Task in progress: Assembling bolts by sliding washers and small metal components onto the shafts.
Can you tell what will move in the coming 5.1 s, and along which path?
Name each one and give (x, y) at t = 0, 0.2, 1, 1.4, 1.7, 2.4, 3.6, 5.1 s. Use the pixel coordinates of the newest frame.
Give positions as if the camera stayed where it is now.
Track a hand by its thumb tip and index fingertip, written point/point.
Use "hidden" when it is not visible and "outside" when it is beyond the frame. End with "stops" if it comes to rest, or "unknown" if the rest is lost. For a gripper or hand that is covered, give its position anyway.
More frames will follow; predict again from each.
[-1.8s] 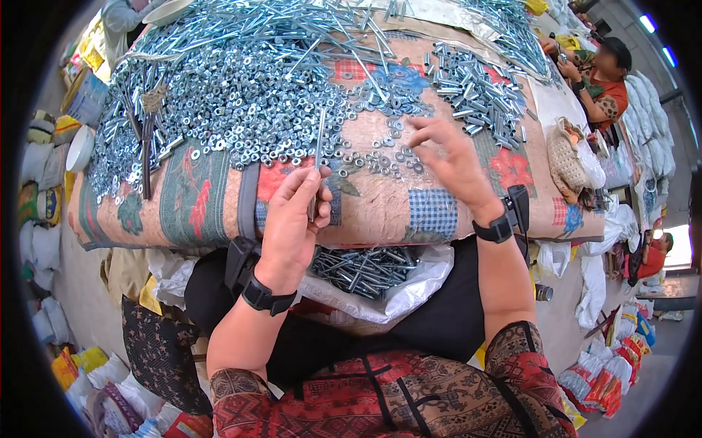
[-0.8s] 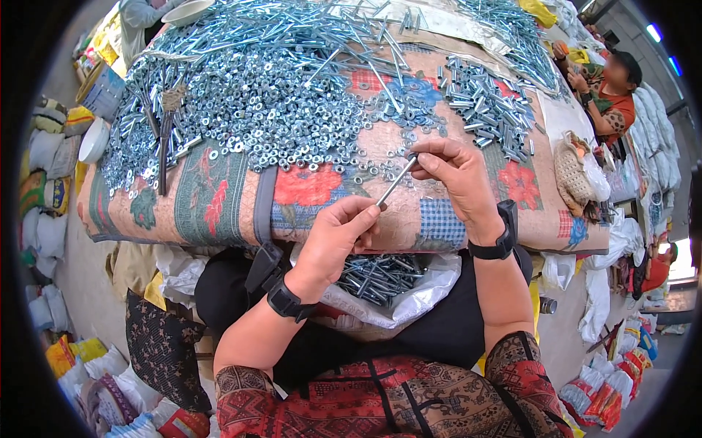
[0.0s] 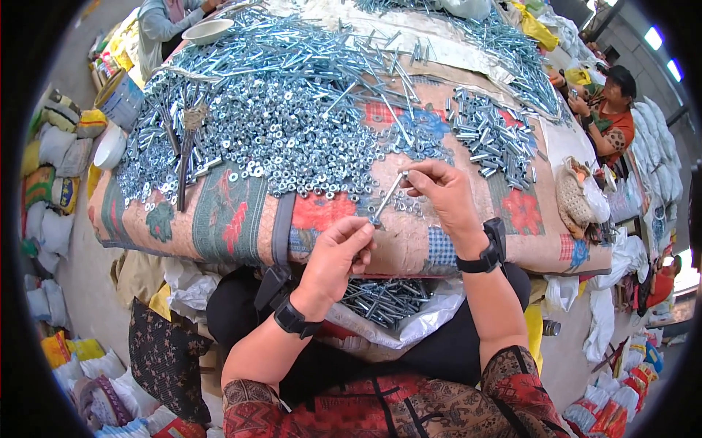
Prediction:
long silver bolt: (384, 205) (392, 210) (402, 224) (422, 211) (415, 205) (413, 214) hidden hidden
small hex nut: (404, 173) (414, 178) (396, 231) (413, 221) (404, 215) (394, 229) hidden hidden
left hand: (368, 226)/(371, 226) (375, 231)/(379, 233) (379, 230)/(390, 260) (387, 242)/(394, 258) (383, 239)/(382, 246) (387, 251)/(371, 250) (354, 230)/(351, 234) (357, 208)/(360, 221)
right hand: (409, 178)/(405, 174) (421, 180)/(418, 174) (414, 203)/(402, 204) (426, 192)/(413, 194) (419, 190)/(413, 187) (402, 218)/(396, 210) (351, 74)/(353, 66) (359, 84)/(365, 73)

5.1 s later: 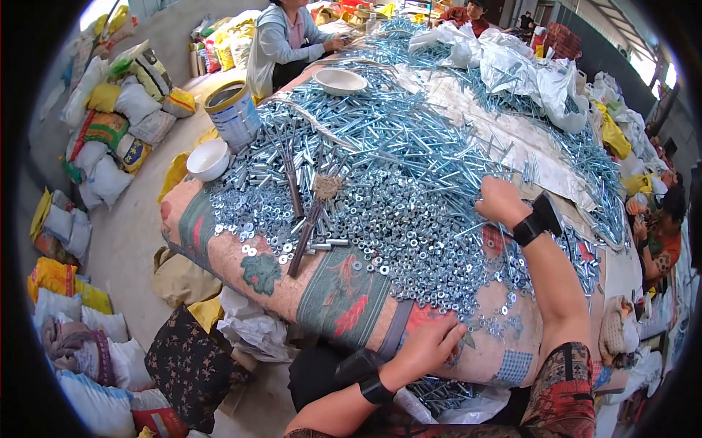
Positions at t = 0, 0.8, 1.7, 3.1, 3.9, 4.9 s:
bunch of long silver bolts: hidden (509, 232) (485, 314) (438, 306) (443, 308) (475, 342)
left hand: (463, 328)/(459, 336) (464, 315)/(465, 334) (493, 302)/(505, 299) (437, 280)/(446, 286) (434, 277)/(440, 281) (484, 338)/(498, 351)
right hand: (481, 203)/(488, 192) (528, 253)/(525, 234) (488, 330)/(482, 315) (478, 332)/(475, 334) (491, 338)/(489, 339) (503, 321)/(498, 327)

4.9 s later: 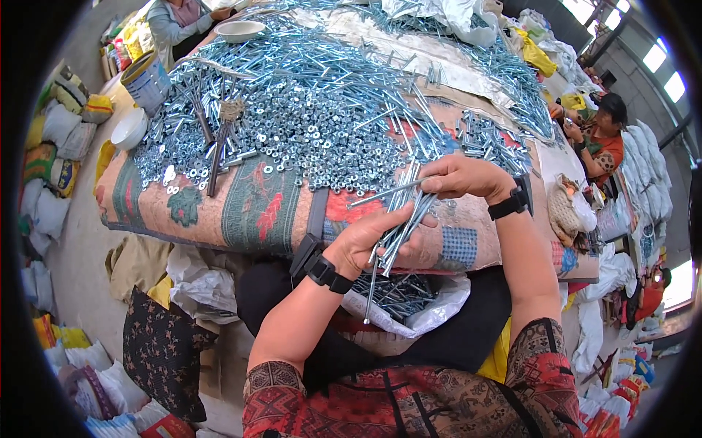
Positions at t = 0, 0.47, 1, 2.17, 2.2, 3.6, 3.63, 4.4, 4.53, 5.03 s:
bunch of long silver bolts: (401, 215) (386, 208) (400, 222) (372, 200) (372, 200) (364, 201) (363, 200) (391, 210) (426, 258) (425, 252)
left hand: (409, 207)/(430, 222) (394, 196)/(409, 207) (419, 224)/(419, 228) (387, 186)/(393, 195) (386, 184)/(391, 193) (374, 185)/(386, 185) (373, 184)/(386, 183) (412, 224)/(413, 222) (440, 270)/(439, 273) (437, 277)/(438, 283)
right hand: (423, 186)/(423, 197) (453, 184)/(457, 198) (386, 170)/(396, 179) (424, 228)/(427, 216) (424, 230)/(425, 220) (426, 206)/(408, 187) (416, 209)/(404, 187) (430, 199)/(426, 185) (436, 211)/(411, 196) (432, 204)/(425, 194)

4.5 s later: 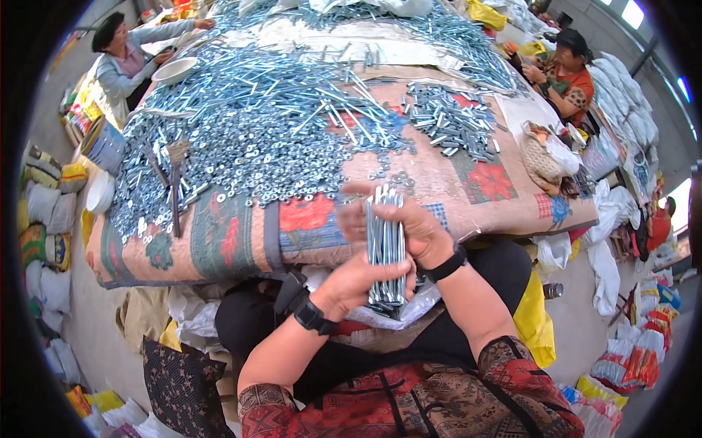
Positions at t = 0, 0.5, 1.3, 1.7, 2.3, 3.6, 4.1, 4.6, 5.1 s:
bunch of long silver bolts: (385, 247) (387, 241) (352, 239) (355, 235) (353, 233) (318, 228) (328, 231) (296, 223) (312, 222)
long silver bolt: hidden hidden (377, 236) (385, 234) (387, 232) (352, 220) (364, 230) (337, 215) (353, 221)
short metal sleeve: hidden hidden (416, 185) (408, 189) hidden (349, 242) (352, 263) (331, 248) (342, 255)
left hand: (403, 257)/(406, 259) (404, 265)/(409, 270) (375, 258)/(375, 265) (381, 260)/(377, 265) (380, 259)/(375, 260) (348, 241)/(348, 232) (356, 244)/(354, 245) (330, 231)/(330, 230) (343, 237)/(342, 237)
right hand: (381, 197)/(358, 186) (383, 189)/(377, 180) (421, 178)/(416, 173) (416, 183)/(410, 178) (397, 216)/(393, 212) (394, 189)/(396, 184) (384, 187)/(374, 178) (353, 184)/(352, 175) (378, 176)/(370, 170)

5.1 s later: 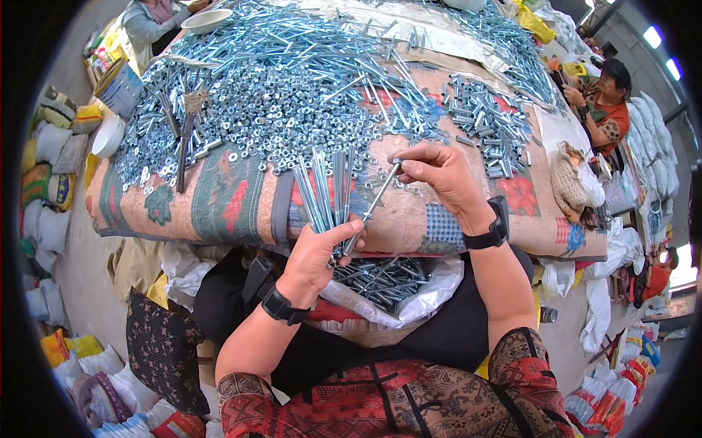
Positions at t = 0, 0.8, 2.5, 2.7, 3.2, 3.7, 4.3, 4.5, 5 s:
bunch of long silver bolts: (327, 200) (356, 205) (344, 202) (347, 202) (346, 201) (339, 199) (354, 210) (360, 211) (334, 204)
long silver bolt: (372, 207) (411, 195) (404, 196) (404, 194) (407, 195) hidden hidden hidden hidden
long silver bolt: hidden hidden hidden hidden hidden hidden (394, 216) (395, 224) (378, 211)
short metal sleeve: (353, 241) (390, 215) (380, 218) (381, 217) (379, 218) hidden hidden hidden hidden
short metal sleeve: hidden hidden hidden hidden hidden hidden (427, 183) (420, 197) hidden
small hex nut: (397, 162) (403, 204) (392, 208) (392, 207) (392, 208) hidden hidden hidden hidden
left hand: (358, 222)/(356, 221) (378, 222)/(376, 232) (373, 230)/(369, 229) (373, 229)/(370, 228) (376, 229)/(372, 230) (359, 214)/(361, 225) (379, 235)/(375, 240) (383, 235)/(379, 240) (361, 213)/(364, 220)
right hand: (408, 164)/(400, 156) (414, 184)/(405, 188) (407, 179)/(395, 179) (405, 181)/(397, 174) (391, 211)/(388, 206) (457, 146)/(459, 139) (430, 182)/(421, 176) (421, 192)/(413, 181) (410, 179)/(409, 170)

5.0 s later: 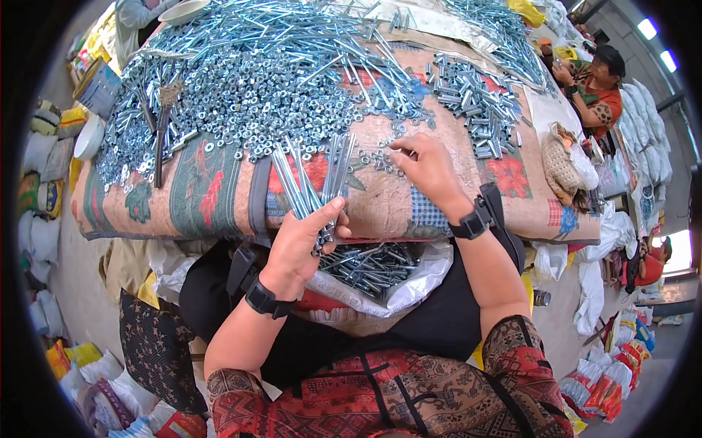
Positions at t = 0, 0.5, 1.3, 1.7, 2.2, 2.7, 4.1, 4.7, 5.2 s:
bunch of long silver bolts: (310, 192) (298, 192) (314, 200) (277, 188) (302, 194) (315, 179) stops
long silver bolt: (357, 197) (339, 184) (356, 200) (326, 175) (361, 186) (382, 181) (384, 172) stops
short metal sleeve: hidden hidden (339, 234) (311, 216) (335, 211) (358, 207) (361, 195) stops
small hex nut: hidden hidden hidden hidden (385, 147) (371, 193) (375, 182) stops
left hand: (339, 200)/(343, 206) (331, 202)/(333, 204) (345, 212)/(345, 213) (313, 194)/(315, 194) (342, 205)/(344, 206) (348, 192)/(353, 197) (352, 207)/(348, 209) stops
right hand: (391, 161)/(391, 152) (404, 175)/(405, 166) (389, 161)/(380, 145) (353, 142)/(353, 134) (393, 147)/(387, 139) (383, 171)/(378, 176) (394, 160)/(388, 163) (387, 162)/(382, 158) (384, 172)/(373, 163)

